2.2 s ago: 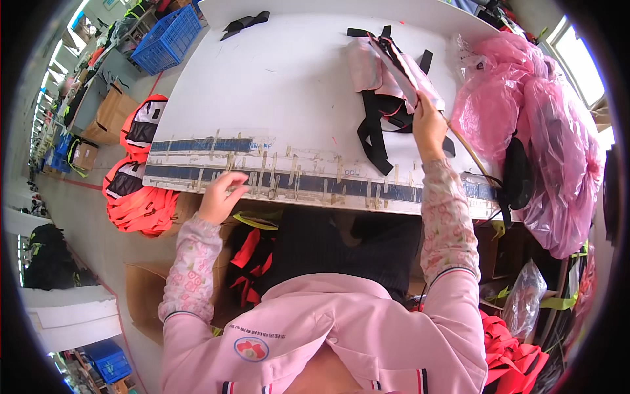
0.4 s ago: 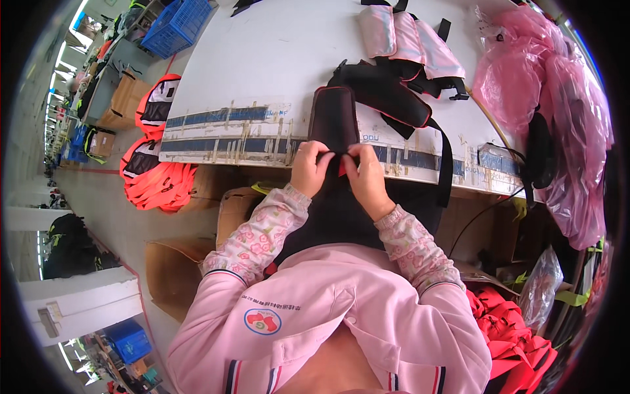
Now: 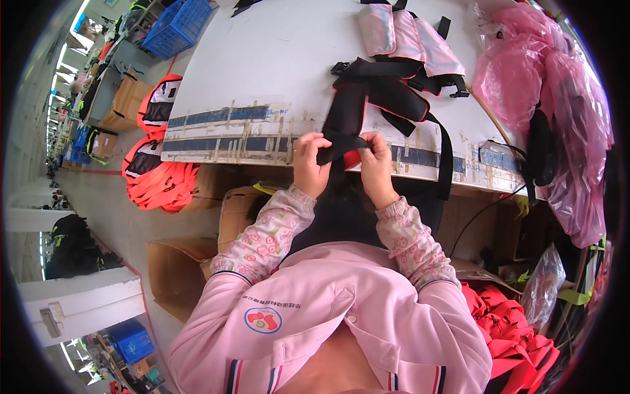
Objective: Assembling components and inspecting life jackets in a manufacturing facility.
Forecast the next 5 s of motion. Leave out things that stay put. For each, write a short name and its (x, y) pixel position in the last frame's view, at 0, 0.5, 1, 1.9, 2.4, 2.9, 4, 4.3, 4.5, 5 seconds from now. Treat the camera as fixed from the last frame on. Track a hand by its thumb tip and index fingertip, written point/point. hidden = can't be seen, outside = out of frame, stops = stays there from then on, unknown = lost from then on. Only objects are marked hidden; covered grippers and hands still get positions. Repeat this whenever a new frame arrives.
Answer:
black and orange padded strap: (345, 118) (331, 111) (332, 124) (356, 129) (352, 132) (325, 118) (288, 120) (232, 128) (208, 141) (233, 252)
black and orange padded strap: (397, 97) (397, 97) (397, 97) (397, 97) (397, 97) (397, 97) (397, 97) (397, 97) (397, 97) (378, 84)
left hand: (328, 152)/(325, 142) (311, 149)/(325, 142) (308, 132)/(321, 130) (314, 131)/(333, 134) (321, 130)/(342, 133) (317, 120)/(315, 130) (290, 100)/(280, 108) (223, 96)/(217, 106) (184, 118)/(181, 127) (185, 228)/(180, 231)
right hand: (357, 144)/(357, 142) (356, 148)/(357, 148) (359, 131)/(345, 126) (401, 123)/(385, 120) (401, 127)/(382, 127) (349, 145)/(340, 143) (309, 154)/(317, 147) (287, 184)/(287, 191) (275, 222)/(289, 227) (375, 107)/(380, 81)

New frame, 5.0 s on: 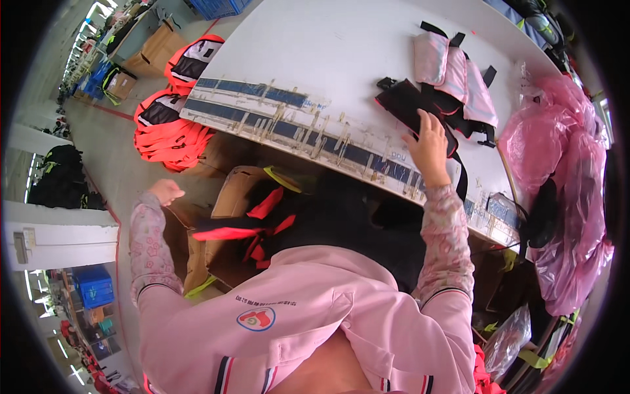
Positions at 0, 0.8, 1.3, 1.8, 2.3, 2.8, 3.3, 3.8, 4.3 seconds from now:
black and orange padded strap: (413, 111) (384, 127) (378, 133) (381, 133) (400, 132) (382, 139) (406, 135) (392, 135) (389, 148)
left hand: (183, 193)/(177, 195) (374, 154)/(375, 140) (370, 185)/(374, 164) (376, 167)/(378, 161) (365, 162)/(364, 146) (361, 154)/(378, 154) (373, 139)/(378, 147) (352, 130)/(366, 138) (345, 136)/(356, 146)
right hand: (409, 134)/(422, 112) (404, 140)/(396, 134) (382, 189)/(384, 173) (390, 166)/(397, 160) (396, 157)/(396, 156) (406, 161)/(407, 157) (415, 157)/(404, 138) (409, 159)/(407, 146) (431, 173)/(403, 171)

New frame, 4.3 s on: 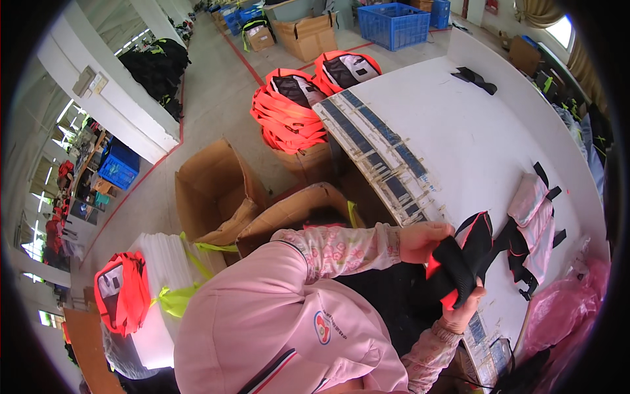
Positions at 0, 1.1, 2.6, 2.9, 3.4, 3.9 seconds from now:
black and orange padded strap: (465, 254) (469, 230) (435, 163) (398, 130) (265, 174) hidden
left hand: (449, 226)/(451, 238) (462, 236)/(463, 235) (440, 134)/(429, 131) (394, 91)/(382, 90) (276, 144)/(272, 139) (386, 192)/(387, 188)
right hand: (486, 291)/(466, 278) (485, 267)/(466, 247) (423, 234)/(418, 249) (398, 246)/(398, 258) (471, 245)/(485, 242) (481, 253)/(489, 263)

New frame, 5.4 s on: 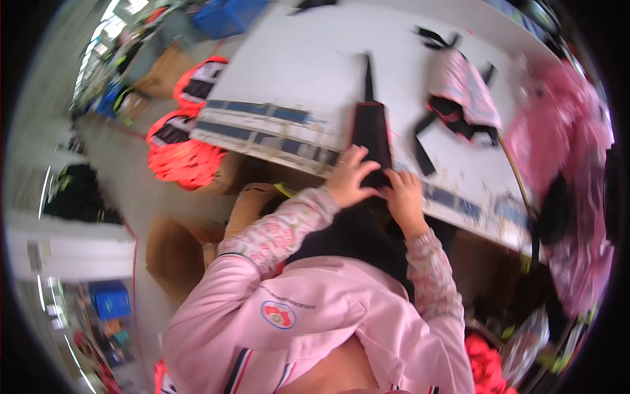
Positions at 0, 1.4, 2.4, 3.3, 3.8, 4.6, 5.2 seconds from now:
black and orange padded strap: (370, 138) (389, 123) (413, 130) (403, 156) (380, 133) (377, 157) (306, 116)
left hand: (374, 192)/(377, 165) (365, 152)/(377, 153) (355, 151)/(376, 157) (348, 131)/(377, 140) (349, 133)/(349, 139) (366, 132)/(367, 141) (299, 88)/(290, 98)
right hand: (386, 190)/(389, 173) (401, 168)/(403, 170) (409, 152)/(404, 156) (423, 157)/(411, 161) (374, 160)/(384, 146) (363, 171)/(387, 145) (327, 180)/(332, 195)

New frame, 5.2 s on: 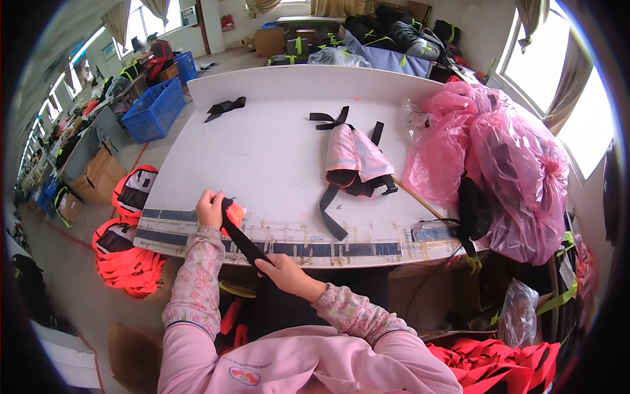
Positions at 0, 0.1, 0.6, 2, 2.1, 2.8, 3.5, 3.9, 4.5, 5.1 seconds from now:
black and orange padded strap: (231, 214) (223, 211) (213, 244) (165, 241) (168, 236) hidden hidden hidden hidden hidden
black and orange padded strap with buckle: (341, 149) (341, 149) (341, 149) (341, 149) (341, 149) (341, 149) (315, 185) (293, 181) (294, 230) (298, 222)
pile of pink and black padded straps: (368, 164) (368, 164) (368, 164) (368, 164) (368, 164) (367, 168) (349, 195) (342, 192) (357, 182) (357, 182)
left hand: (221, 191)/(215, 201) (212, 186)/(205, 196) (220, 226)/(218, 231) (140, 206)/(137, 214) (137, 212)/(134, 221) (215, 280)/(214, 275) (322, 220)/(310, 190) (293, 208)/(286, 191) (280, 255)/(282, 250) (287, 254)/(285, 244)
right hand: (258, 261)/(266, 273) (253, 266)/(261, 276) (265, 281)/(276, 280) (256, 284)/(269, 287) (253, 287)/(264, 289) (325, 220)/(329, 218) (309, 251)/(314, 226) (321, 242)/(324, 224) (295, 263)/(297, 246) (307, 248)/(306, 239)

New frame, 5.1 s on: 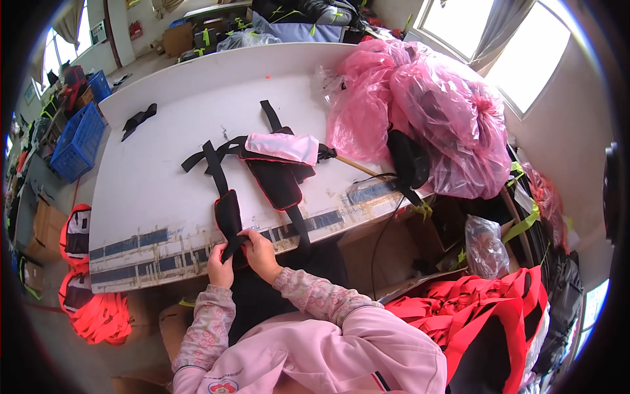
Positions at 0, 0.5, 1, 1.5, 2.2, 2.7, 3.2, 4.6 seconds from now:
black and orange padded strap with buckle: (229, 219) (216, 226) (227, 223) (230, 218) (226, 235) (205, 229) (216, 229) (190, 220)
left hand: (230, 254)/(225, 244) (220, 250)/(231, 245) (209, 245)/(220, 244) (217, 244)/(229, 242) (205, 244)/(224, 236) (207, 227)/(220, 226) (226, 229)/(223, 224) (195, 189)/(191, 195)
right hand: (247, 242)/(243, 234) (248, 241)/(246, 237) (241, 233)/(234, 238) (243, 234)/(244, 240) (263, 211)/(246, 223) (256, 225)/(236, 248) (236, 253)/(237, 232) (222, 246)/(219, 252)

